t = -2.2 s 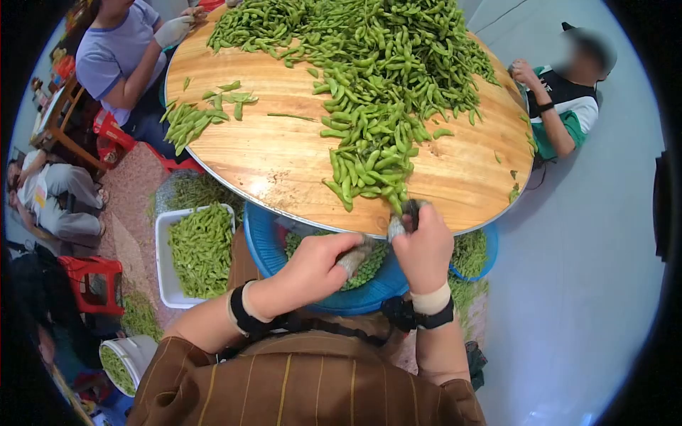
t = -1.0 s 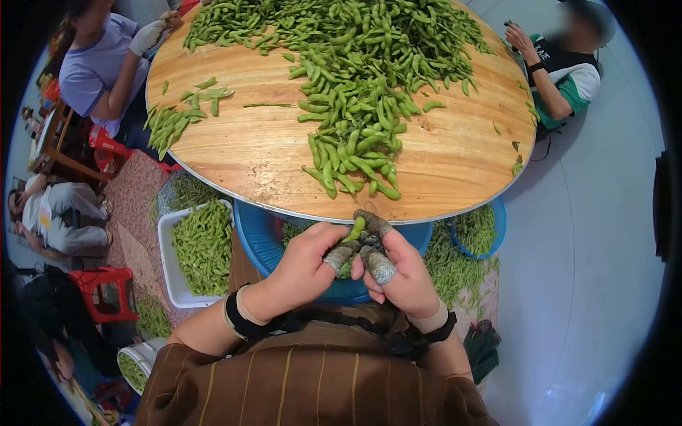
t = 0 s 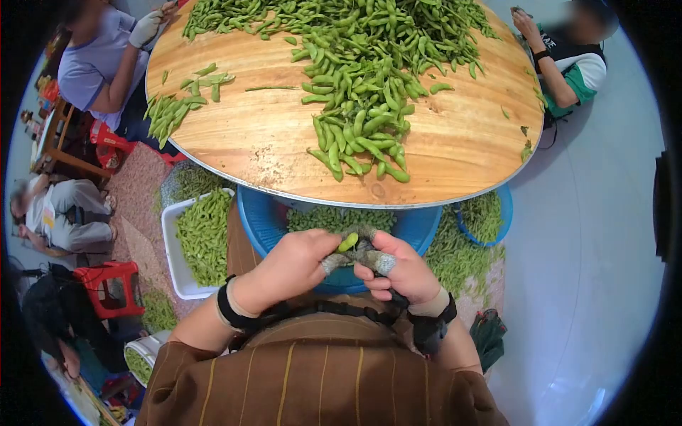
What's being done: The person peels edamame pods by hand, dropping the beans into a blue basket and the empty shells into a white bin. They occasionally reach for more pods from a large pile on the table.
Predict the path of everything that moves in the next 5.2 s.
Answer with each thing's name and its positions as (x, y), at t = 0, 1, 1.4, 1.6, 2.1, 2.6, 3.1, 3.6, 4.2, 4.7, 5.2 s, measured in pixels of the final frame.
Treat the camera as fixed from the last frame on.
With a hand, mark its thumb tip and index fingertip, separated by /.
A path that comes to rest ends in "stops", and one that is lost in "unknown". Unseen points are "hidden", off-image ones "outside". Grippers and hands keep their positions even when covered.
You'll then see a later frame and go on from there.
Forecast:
green edamame pod: (348, 242) (339, 252) (337, 260) (342, 253) (354, 242) (357, 242) (349, 235) hidden hidden hidden (265, 227)
left hand: (339, 256)/(341, 245) (338, 262)/(339, 268) (337, 248)/(337, 260) (336, 240)/(342, 252) (330, 228)/(333, 224) (331, 252)/(347, 234) (342, 249)/(343, 258) (335, 234)/(337, 229) (322, 240)/(325, 239) (303, 249)/(306, 243) (252, 226)/(255, 216)
right hand: (365, 256)/(347, 240) (353, 251)/(351, 253) (351, 245)/(349, 249) (359, 239)/(355, 244) (361, 239)/(362, 242) (372, 238)/(370, 240) (365, 234)/(365, 238) (351, 253)/(365, 249) (333, 262)/(340, 257) (326, 260)/(334, 256) (337, 234)/(343, 225)

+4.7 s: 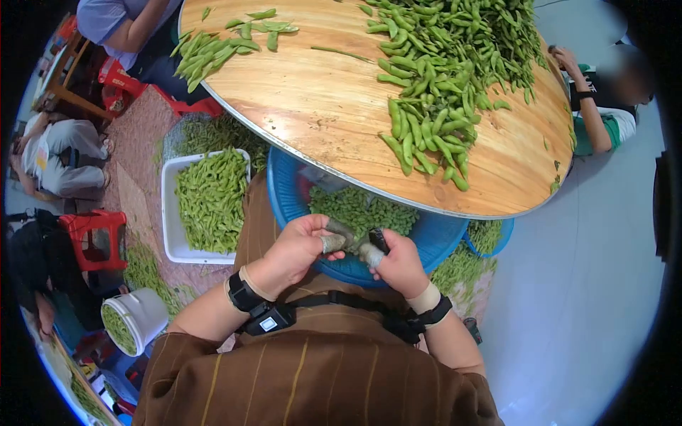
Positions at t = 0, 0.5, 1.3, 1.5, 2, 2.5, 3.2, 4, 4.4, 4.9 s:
green edamame pod: hidden (309, 208) (314, 223) (334, 231) hidden hidden hidden hidden hidden hidden
left hand: (342, 237)/(345, 231) (295, 205)/(298, 193) (302, 222)/(303, 209) (324, 228)/(326, 214) (369, 265)/(378, 244) (368, 293)/(378, 268) (388, 259)/(397, 238) (278, 239)/(280, 224) (279, 260)/(279, 248) (345, 279)/(351, 265)
right hand: (361, 252)/(368, 249) (370, 225)/(376, 216) (353, 227)/(360, 220) (370, 238)/(372, 236) (440, 293)/(447, 277) (377, 299)/(373, 294) (395, 271)/(398, 256) (456, 173)/(464, 155) (458, 169)/(467, 149) (440, 248)/(433, 241)

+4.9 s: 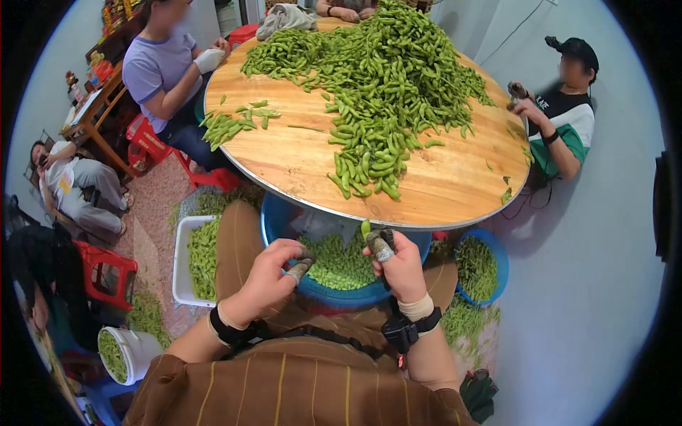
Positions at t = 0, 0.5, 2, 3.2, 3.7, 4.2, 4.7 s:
green edamame pod: (365, 229) (331, 245) (330, 269) (343, 253) (287, 218) hidden hidden
green edamame pod: hidden hidden hidden hidden hidden (367, 181) (337, 205)
left hand: (303, 268)/(307, 257) (323, 260)/(330, 246) (320, 271)/(321, 277) (334, 255)/(336, 253) (276, 220)/(279, 228) (297, 221)/(302, 210) (341, 216)/(347, 214)
right hand: (374, 243)/(369, 239) (341, 260)/(334, 259) (344, 284)/(333, 273) (355, 255)/(359, 244) (364, 243)/(365, 233) (382, 184)/(380, 184) (369, 227)/(364, 216)

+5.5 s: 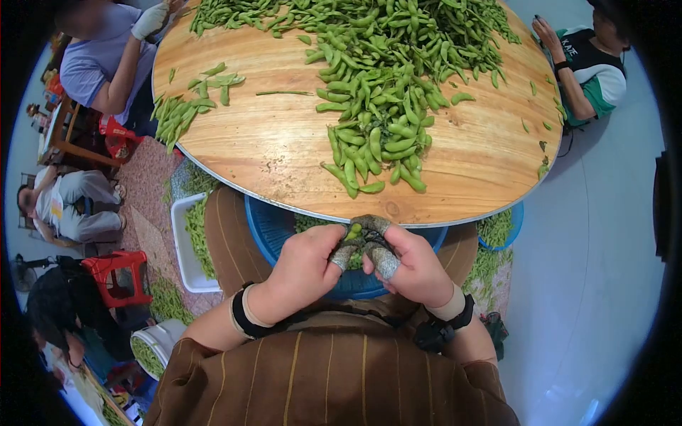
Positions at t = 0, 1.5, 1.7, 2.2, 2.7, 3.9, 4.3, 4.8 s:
green edamame pod: (354, 231) (350, 271) (350, 272) (338, 261) hidden hidden hidden hidden
green edamame pod: (412, 181) (412, 181) (412, 181) (412, 181) (412, 181) (412, 190) (419, 212) (384, 224)
left hand: (341, 252)/(347, 233) (324, 280)/(350, 265) (326, 282)/(346, 278) (327, 263)/(329, 264) (340, 284)/(343, 283) (270, 238)/(273, 220) (392, 219)/(417, 201) (364, 246)/(378, 228)
right hand: (372, 257)/(358, 237) (358, 282)/(364, 264) (368, 276)/(368, 260) (373, 257)/(378, 249) (351, 281)/(349, 280) (429, 212)/(434, 198) (438, 230)/(442, 208) (402, 253)/(392, 216)

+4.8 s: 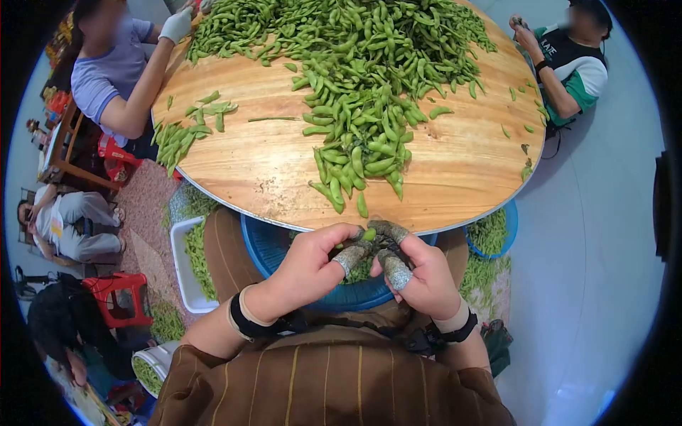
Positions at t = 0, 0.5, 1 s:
green edamame pod: (369, 234) (351, 265) (343, 259)
left hand: (351, 256)/(363, 238) (341, 282)/(343, 274) (343, 271)/(337, 265)
right hand: (385, 259)/(374, 226) (365, 274)/(349, 268) (359, 273)/(349, 270)

